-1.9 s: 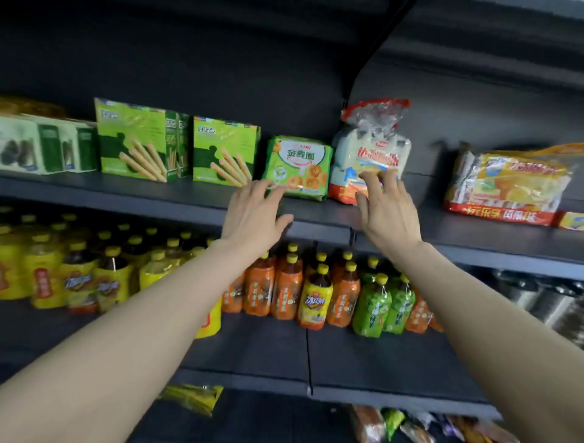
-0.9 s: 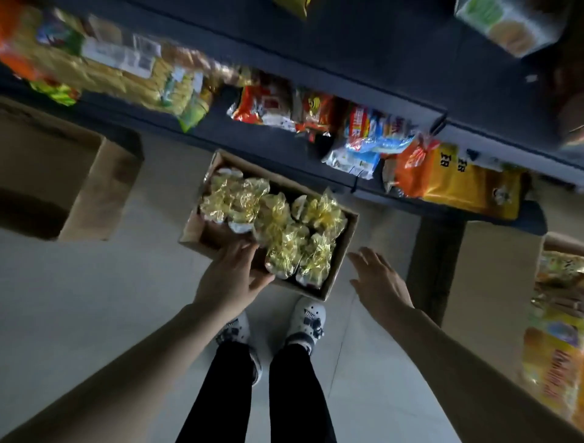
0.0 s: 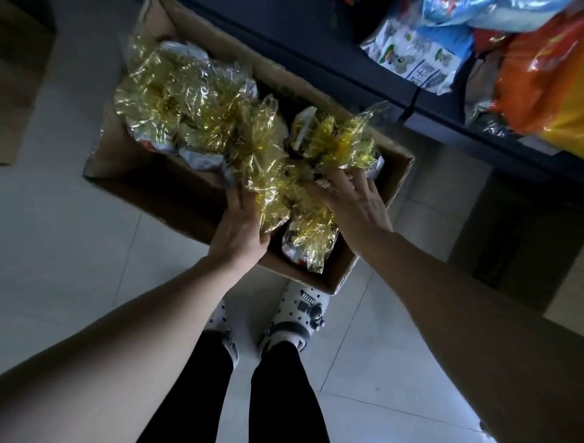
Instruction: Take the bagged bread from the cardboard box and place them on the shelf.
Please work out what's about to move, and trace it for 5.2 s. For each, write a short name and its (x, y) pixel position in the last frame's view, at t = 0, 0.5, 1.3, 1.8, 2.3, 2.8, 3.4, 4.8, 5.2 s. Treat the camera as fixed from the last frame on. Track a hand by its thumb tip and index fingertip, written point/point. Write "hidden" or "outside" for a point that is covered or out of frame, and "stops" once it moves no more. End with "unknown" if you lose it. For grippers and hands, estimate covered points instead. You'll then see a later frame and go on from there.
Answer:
yellow-label bread bag with gold top: (272, 196) (258, 189) (239, 187) (152, 180) (155, 172) hidden hidden hidden hidden
pink-label bread bag with gold top: (312, 233) (311, 234) (316, 259) (307, 232) (281, 219) (575, 284) hidden hidden hidden
left hand: (268, 233)/(246, 185) (220, 206)/(207, 149) (202, 169)/(160, 104) (105, 174)/(64, 108) (144, 166)/(84, 102) unknown
right hand: (345, 219)/(309, 183) (343, 236)/(316, 190) (370, 244)/(357, 223) (362, 255)/(329, 196) (308, 228)/(296, 193) unknown

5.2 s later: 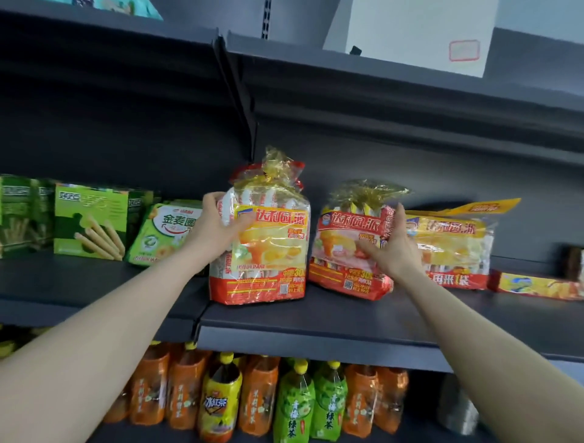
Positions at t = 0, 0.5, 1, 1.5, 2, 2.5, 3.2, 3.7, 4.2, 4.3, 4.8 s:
yellow-label bread bag with gold top: (262, 242) (262, 244) (299, 235) (347, 244) (336, 246) (337, 247) (366, 238) stops
pink-label bread bag with gold top: (354, 248) (336, 241) (370, 228) hidden hidden hidden hidden hidden hidden hidden hidden
left hand: (255, 211)/(227, 194) (262, 229)/(229, 203) (287, 203)/(275, 201) (272, 259)/(266, 217) (267, 264)/(266, 223) (270, 264)/(271, 233) (99, 344)/(112, 292) outside outside outside outside
right hand: (358, 239)/(399, 203) (367, 241)/(356, 201) (333, 206)/(338, 202) (380, 217)/(397, 208) (343, 239)/(359, 211) (347, 240)/(359, 210) (204, 325)/(222, 286) outside outside outside outside

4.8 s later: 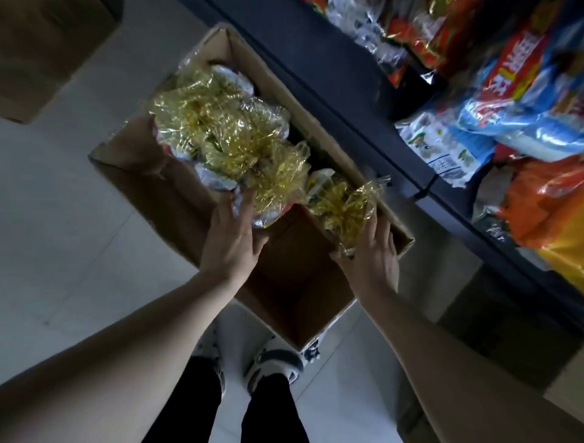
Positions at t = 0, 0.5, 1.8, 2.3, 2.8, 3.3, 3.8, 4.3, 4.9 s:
right hand: (330, 257)/(373, 206) (334, 239)/(375, 208) unknown

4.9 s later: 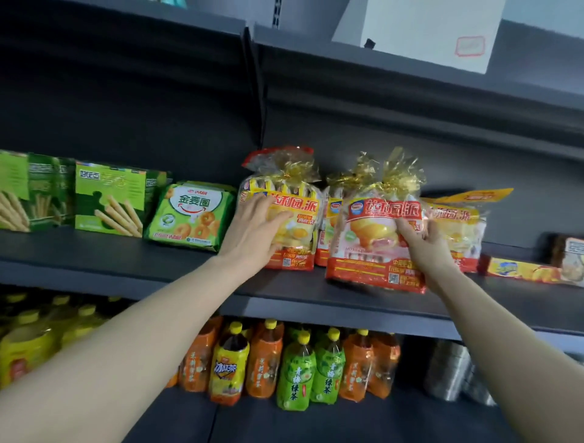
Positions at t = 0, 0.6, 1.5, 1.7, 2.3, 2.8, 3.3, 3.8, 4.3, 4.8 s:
pink-label bread bag with gold top: (379, 237) (357, 230) (353, 244) stops
yellow-label bread bag with gold top: (283, 222) (284, 220) (264, 225) stops
left hand: (278, 243)/(290, 208) (258, 247)/(283, 209) (178, 297)/(184, 254) (95, 374)/(106, 327) outside outside outside outside outside outside
right hand: (397, 219)/(411, 223) (352, 228)/(370, 195) (258, 289)/(273, 256) (183, 360)/(203, 320) outside outside outside outside outside outside

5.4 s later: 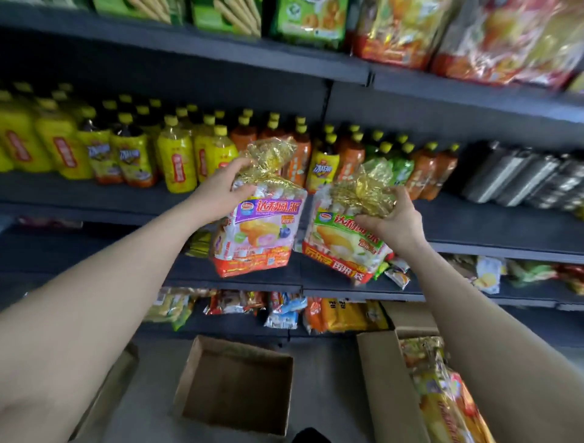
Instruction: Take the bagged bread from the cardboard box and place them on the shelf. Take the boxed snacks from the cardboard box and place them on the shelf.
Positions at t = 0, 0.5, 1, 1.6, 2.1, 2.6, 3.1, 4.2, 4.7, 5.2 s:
purple-label bread bag with gold top: (260, 224) (309, 80) (324, 62) (399, 53) outside (525, 18) (517, 20) hidden hidden hidden
green-label bread bag with gold top: (349, 233) (475, 42) (429, 2) outside outside (436, 2) (432, 5) hidden hidden hidden
left hand: (256, 186)/(253, 160) outside outside outside (462, 8)/outside (426, 63)/outside (420, 61)/(443, 3) (458, 290)/(459, 264) (497, 359)/(498, 337) (450, 390)/(456, 368)
right hand: (356, 216)/(385, 188) outside outside outside outside (504, 52)/outside (496, 56)/(529, 4) (552, 302)/(553, 284) (567, 372)/(564, 352) (486, 440)/(492, 419)

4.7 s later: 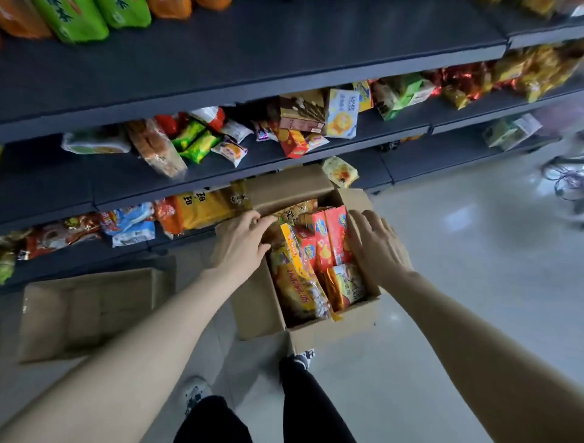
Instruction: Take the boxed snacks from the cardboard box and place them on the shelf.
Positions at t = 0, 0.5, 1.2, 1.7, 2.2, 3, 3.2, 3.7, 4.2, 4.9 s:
large yellow and red bread pack: (297, 277) (297, 277) (296, 263) (346, 249) (492, 110) hidden hidden hidden outside outside
left hand: (268, 245)/(274, 216) (286, 264)/(294, 240) (283, 259)/(300, 236) (302, 240)/(273, 209) (471, 95)/(401, 77) unknown
right hand: (346, 235)/(352, 209) (319, 296)/(334, 273) (309, 293)/(316, 277) (388, 249)/(379, 233) outside/(561, 59) unknown

